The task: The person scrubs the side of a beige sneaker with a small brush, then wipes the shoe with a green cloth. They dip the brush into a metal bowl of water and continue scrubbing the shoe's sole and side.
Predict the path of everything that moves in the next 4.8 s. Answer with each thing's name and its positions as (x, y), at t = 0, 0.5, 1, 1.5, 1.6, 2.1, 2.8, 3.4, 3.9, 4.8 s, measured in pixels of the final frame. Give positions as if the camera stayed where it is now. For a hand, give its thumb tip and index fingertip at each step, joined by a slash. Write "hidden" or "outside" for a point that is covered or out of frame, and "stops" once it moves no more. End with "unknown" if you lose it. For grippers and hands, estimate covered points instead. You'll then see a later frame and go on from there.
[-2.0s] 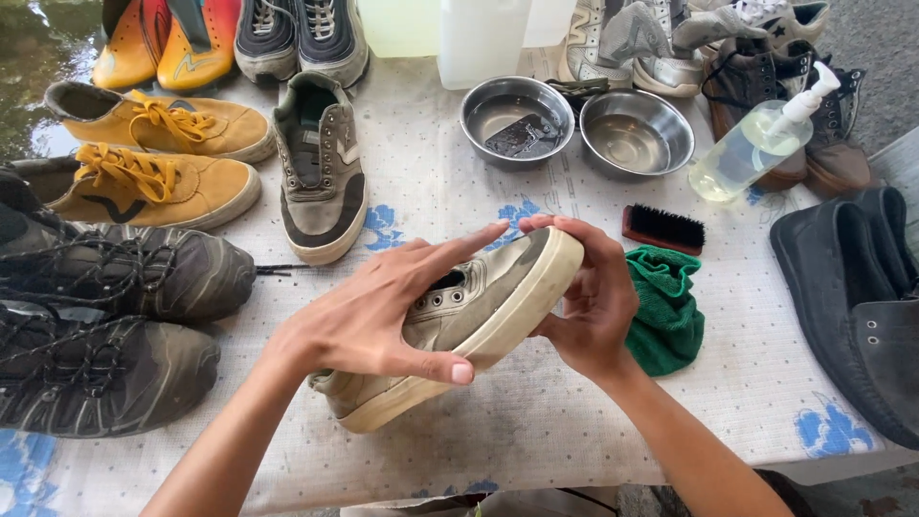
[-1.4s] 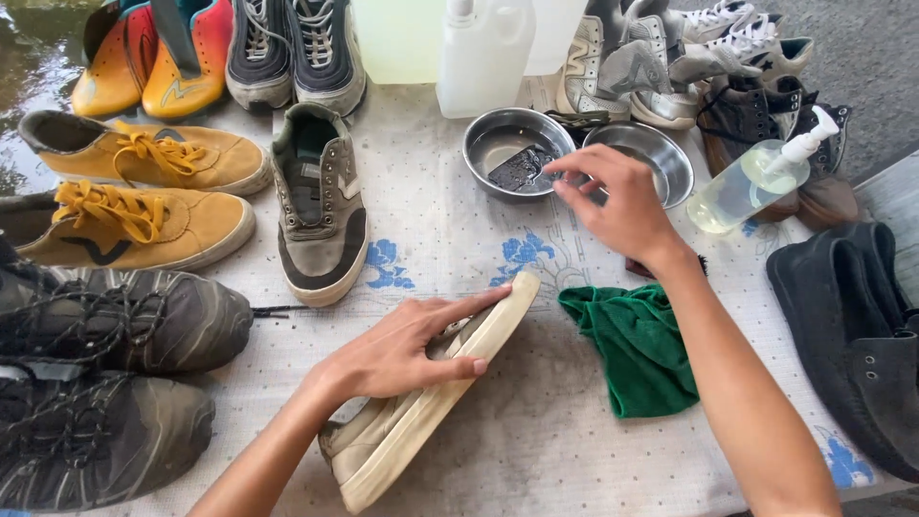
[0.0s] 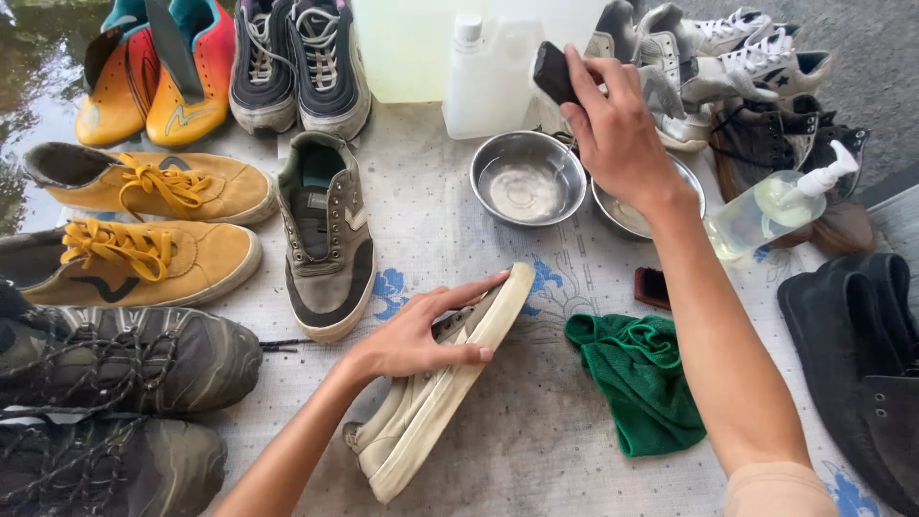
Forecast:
beige sneaker with cream sole: (437, 382) (428, 385) (434, 392) (434, 398) (436, 413) (434, 443) (412, 443) (410, 459) stops
small dark brush with white bristles: (560, 78) (566, 83) (533, 142) (575, 84) (550, 136) (546, 155) (541, 139) (565, 125) (548, 133) (539, 147)
left hand: (486, 353)/(504, 271) (477, 358)/(493, 269) (488, 379)/(515, 285) (481, 389)/(521, 305) (485, 409)/(527, 309) (476, 450)/(517, 341) (449, 448)/(498, 335) (460, 439)/(499, 334) (458, 432)/(498, 335) (459, 440)/(501, 336)
right hand: (560, 110)/(562, 55) (538, 145)/(551, 85) (539, 160)/(527, 131) (566, 121)/(564, 82) (555, 152)/(542, 118) (544, 179)/(530, 152) (542, 159)/(532, 128) (556, 150)/(553, 110) (551, 158)/(543, 114) (546, 143)/(542, 110)

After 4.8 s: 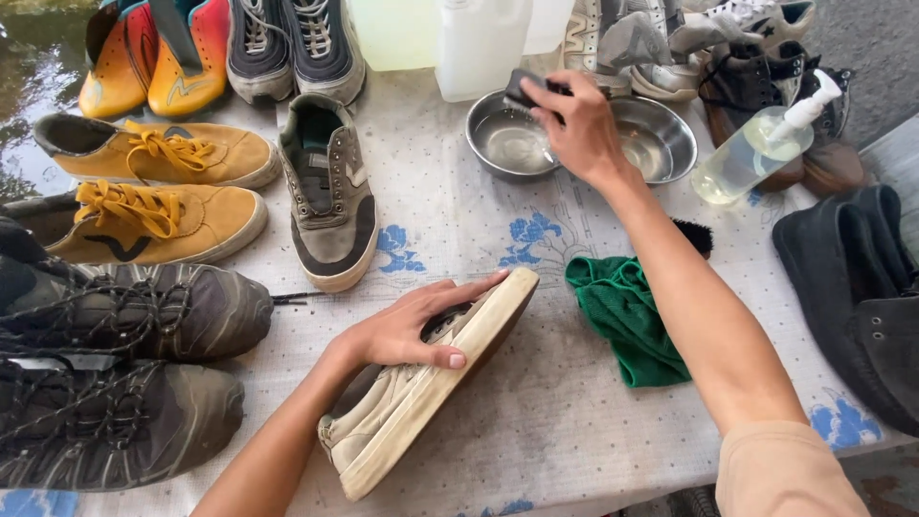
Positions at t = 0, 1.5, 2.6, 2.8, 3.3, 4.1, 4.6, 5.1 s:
small dark brush with white bristles: (534, 93) (626, 27) (636, 122) (635, 131) (631, 139) (650, 104) (659, 92) (669, 82)
right hand: (541, 91)/(535, 53) (621, 44)/outside (629, 132)/(622, 106) (629, 139)/(621, 114) (626, 149)/(617, 122) (645, 123)/(654, 80) (660, 107)/(667, 67) (668, 103)/(673, 62)

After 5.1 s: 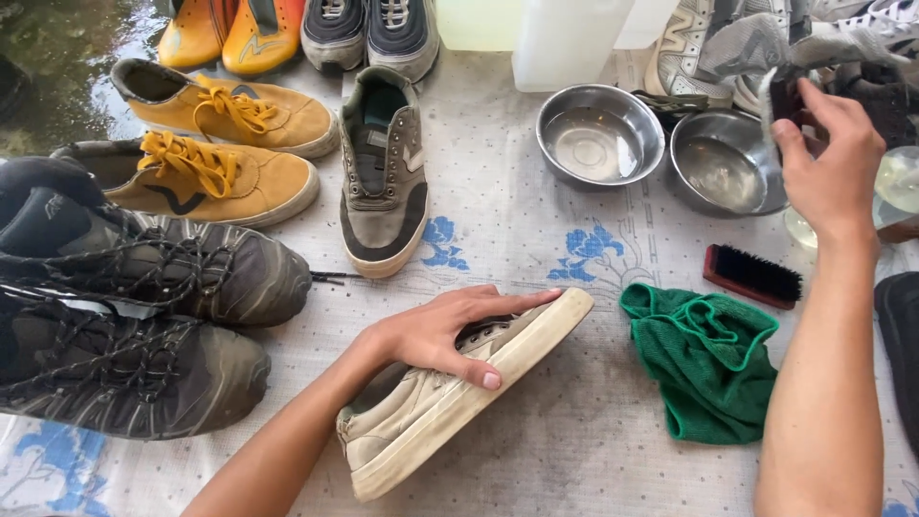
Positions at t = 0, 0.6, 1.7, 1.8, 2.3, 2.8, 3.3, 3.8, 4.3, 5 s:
small dark brush with white bristles: (783, 106) (761, 125) (790, 114) (781, 121) (795, 90) (778, 110) (750, 156) (763, 142) (811, 105) (766, 124)
right hand: (776, 130)/(793, 84) (767, 145)/(774, 100) (787, 140)/(806, 85) (777, 148)/(789, 102) (777, 131)/(794, 88) (772, 137)/(790, 92) (766, 155)/(769, 115) (768, 160)/(778, 107) (807, 132)/(829, 76) (756, 162)/(762, 112)

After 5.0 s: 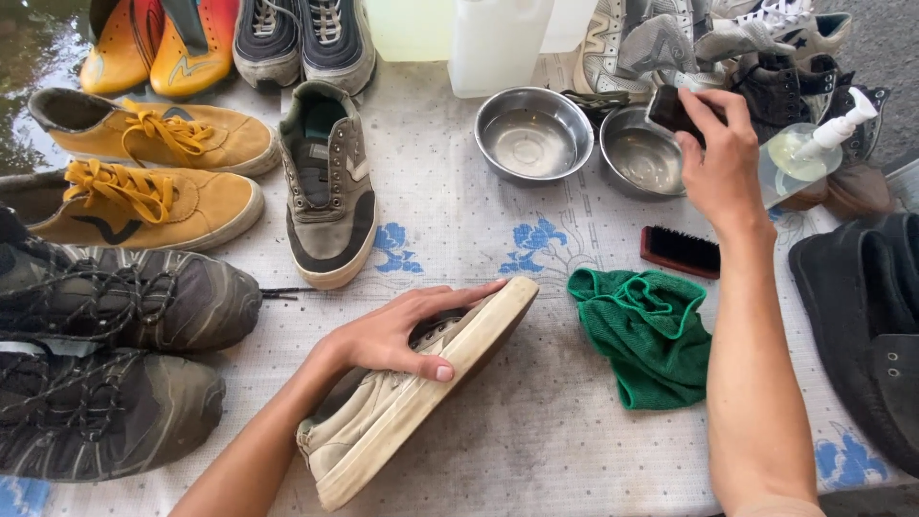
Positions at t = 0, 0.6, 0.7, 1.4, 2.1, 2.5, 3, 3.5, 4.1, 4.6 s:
small dark brush with white bristles: (676, 113) (655, 116) (660, 104) (649, 126) (507, 289) (522, 292) (523, 294) (533, 264) (519, 297) (525, 282)
left hand: (453, 378)/(499, 282) (452, 377)/(499, 282) (451, 377)/(498, 282) (451, 378)/(499, 284) (448, 378)/(492, 300) (450, 383)/(490, 299) (447, 382)/(494, 303) (446, 379)/(492, 320) (448, 381)/(492, 312) (446, 379)/(494, 312)
right hand: (672, 148)/(672, 103) (670, 137)/(660, 71) (671, 133)/(663, 70) (653, 153)/(664, 88) (536, 316)/(496, 276) (525, 319)/(506, 264) (524, 336)/(499, 275) (530, 296)/(516, 253) (515, 310)/(504, 269) (525, 308)/(509, 268)

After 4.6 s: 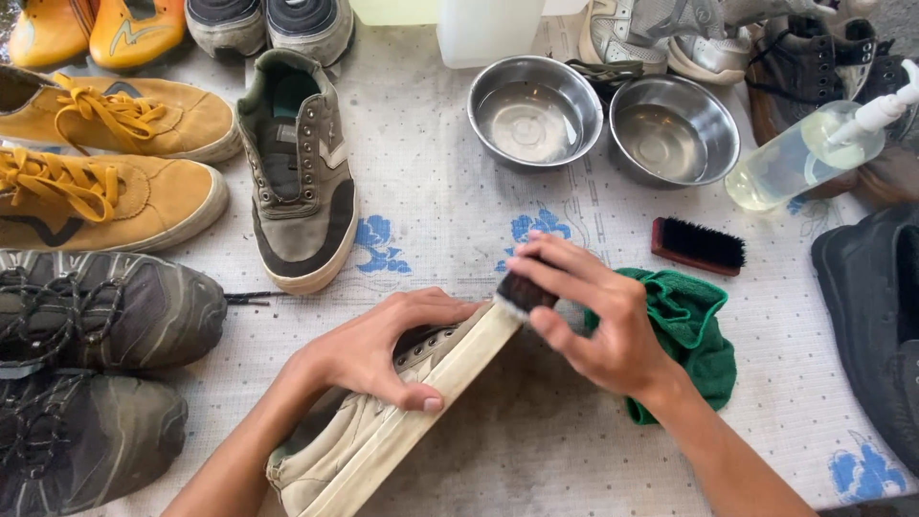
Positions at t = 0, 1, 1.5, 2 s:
small dark brush with white bristles: (528, 289) (542, 272) (541, 267) (531, 280)
right hand: (529, 321)/(510, 270) (528, 312)/(521, 260) (529, 301)/(526, 257) (542, 304)/(510, 259)

